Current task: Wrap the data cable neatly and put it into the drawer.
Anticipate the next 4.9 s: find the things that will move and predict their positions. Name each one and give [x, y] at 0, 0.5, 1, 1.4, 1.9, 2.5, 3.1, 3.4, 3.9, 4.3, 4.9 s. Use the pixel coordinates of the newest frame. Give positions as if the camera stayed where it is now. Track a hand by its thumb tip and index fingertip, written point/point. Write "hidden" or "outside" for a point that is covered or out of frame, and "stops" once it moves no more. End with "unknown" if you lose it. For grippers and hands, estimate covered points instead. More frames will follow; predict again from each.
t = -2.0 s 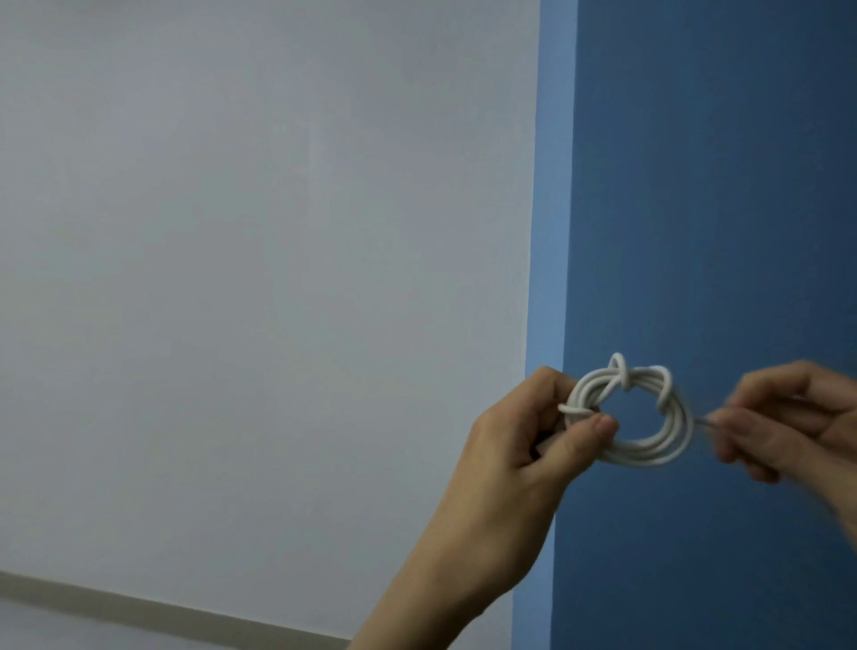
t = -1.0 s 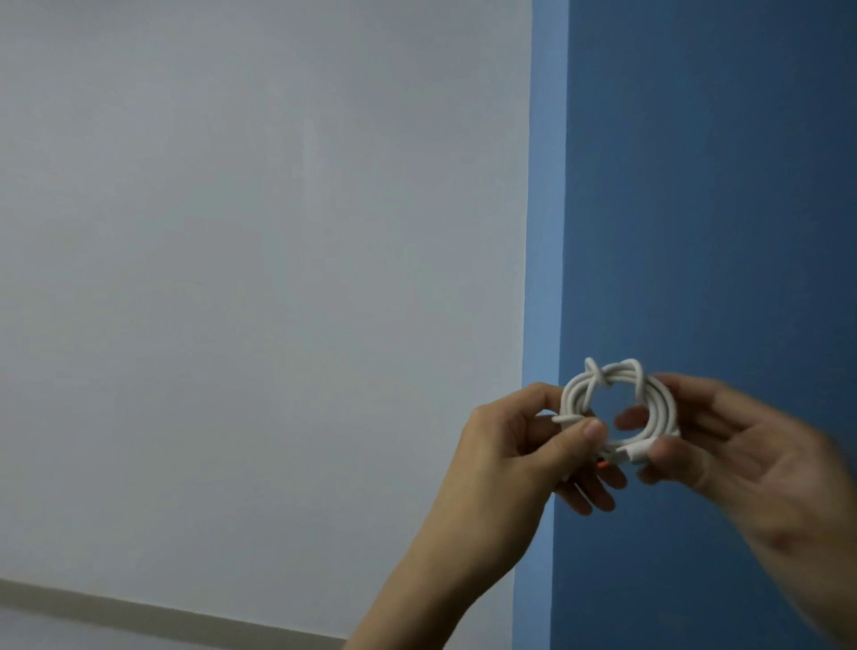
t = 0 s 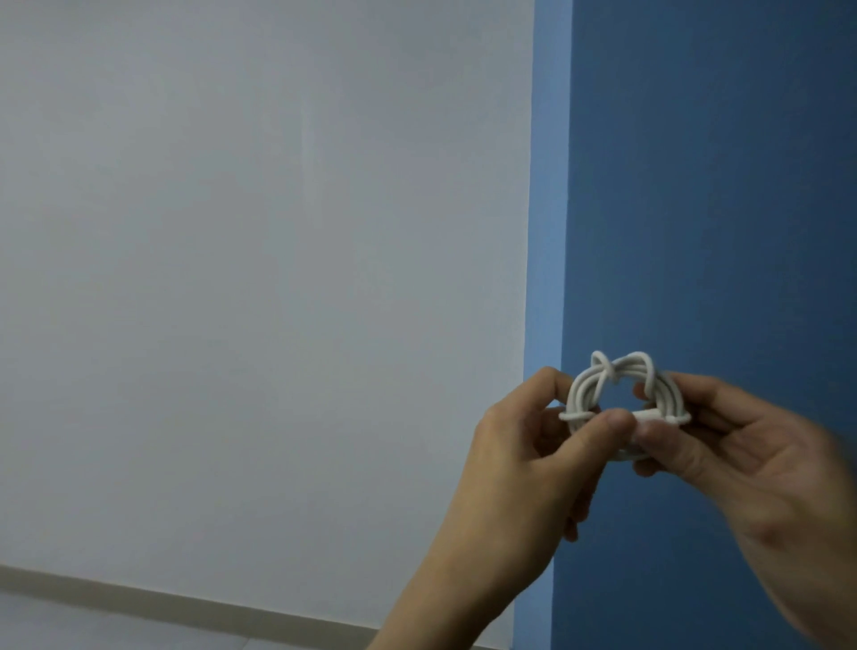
white data cable: [625, 407] [641, 423] [608, 422] [603, 429] [616, 415] [633, 392] [635, 390] [640, 393] [657, 422] [671, 529] outside
left hand: [624, 411]/[596, 440] [627, 415]/[607, 424] [583, 401]/[583, 407] [588, 410]/[581, 418] [590, 417]/[604, 418] [597, 391]/[612, 398] [597, 400]/[611, 392] [601, 405]/[611, 369] [612, 432]/[628, 390] [632, 538]/[645, 504] outside
right hand: [685, 453]/[611, 377] [619, 430]/[606, 407] [668, 455]/[568, 424] [670, 447]/[636, 489] [683, 409]/[622, 438] [706, 377]/[636, 405] [742, 408]/[625, 377] [736, 423]/[629, 365] [738, 455]/[661, 389] [721, 569]/[665, 510] outside

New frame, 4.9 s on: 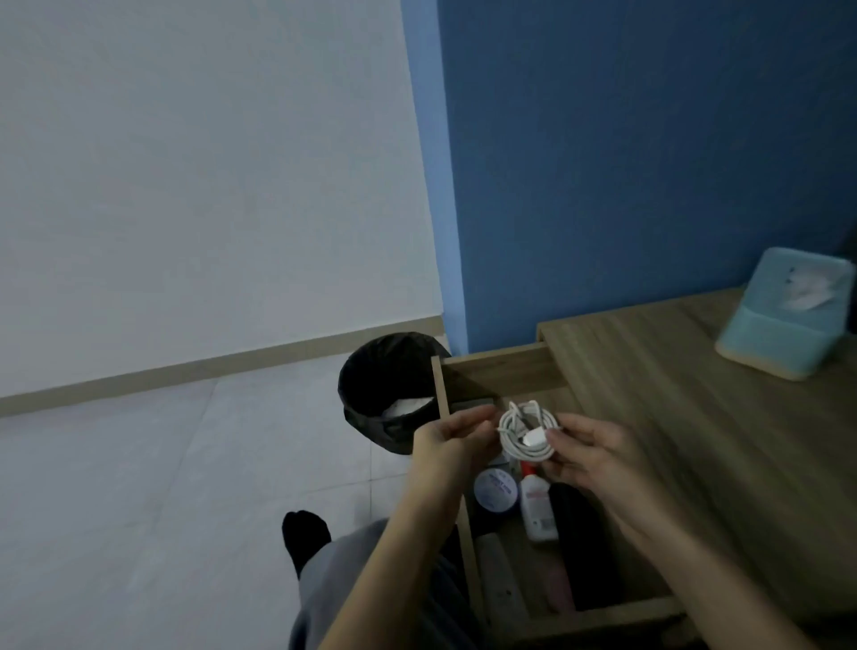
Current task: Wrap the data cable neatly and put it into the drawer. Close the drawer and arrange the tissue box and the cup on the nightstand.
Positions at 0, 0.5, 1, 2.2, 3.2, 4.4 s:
white data cable: [528, 430] [512, 534] [500, 561] [560, 554] hidden hidden
wooden drawer: [542, 496] [542, 496] [542, 496] [551, 461] hidden hidden
light blue tissue box: [787, 312] [787, 312] [787, 312] [787, 312] [787, 312] [784, 329]
left hand: [489, 428]/[496, 414] [467, 457]/[463, 446] [458, 464]/[469, 456] [500, 461]/[508, 464] [610, 440]/[608, 449] [790, 335]/[830, 313]
right hand: [541, 435]/[530, 425] [520, 532]/[513, 522] [511, 563]/[509, 548] [632, 466]/[648, 452] [640, 471]/[637, 449] [840, 440]/outside

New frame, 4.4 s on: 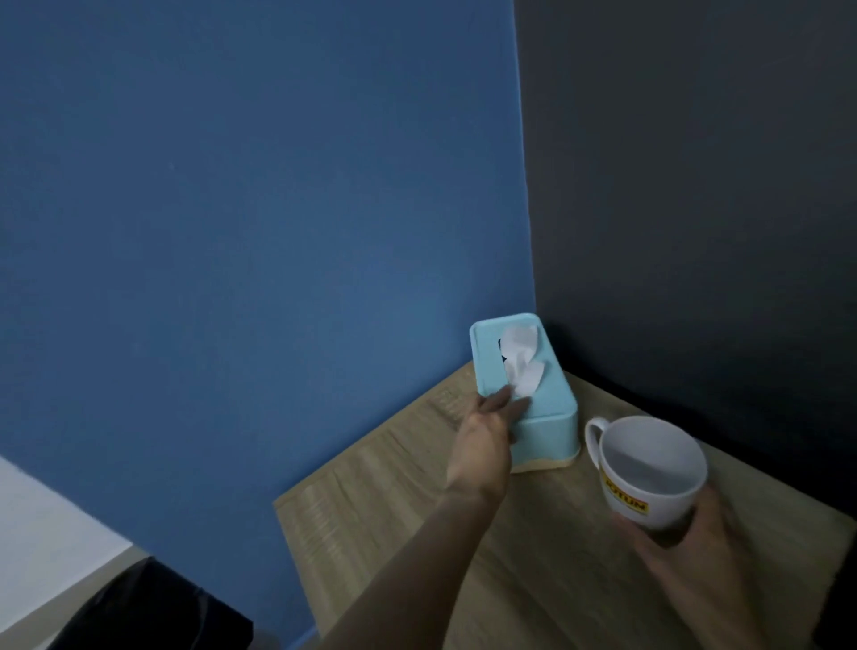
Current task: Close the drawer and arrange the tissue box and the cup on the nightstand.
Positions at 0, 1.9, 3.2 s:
light blue tissue box: [524, 391] [532, 372] [529, 347]
white mug with yellow label: [649, 473] [647, 472] [633, 409]
left hand: [508, 426]/[531, 386] [559, 392]/[563, 368] [536, 437]/[526, 367]
right hand: [604, 524]/[677, 470] [629, 562]/[691, 485] [605, 461]/[655, 410]

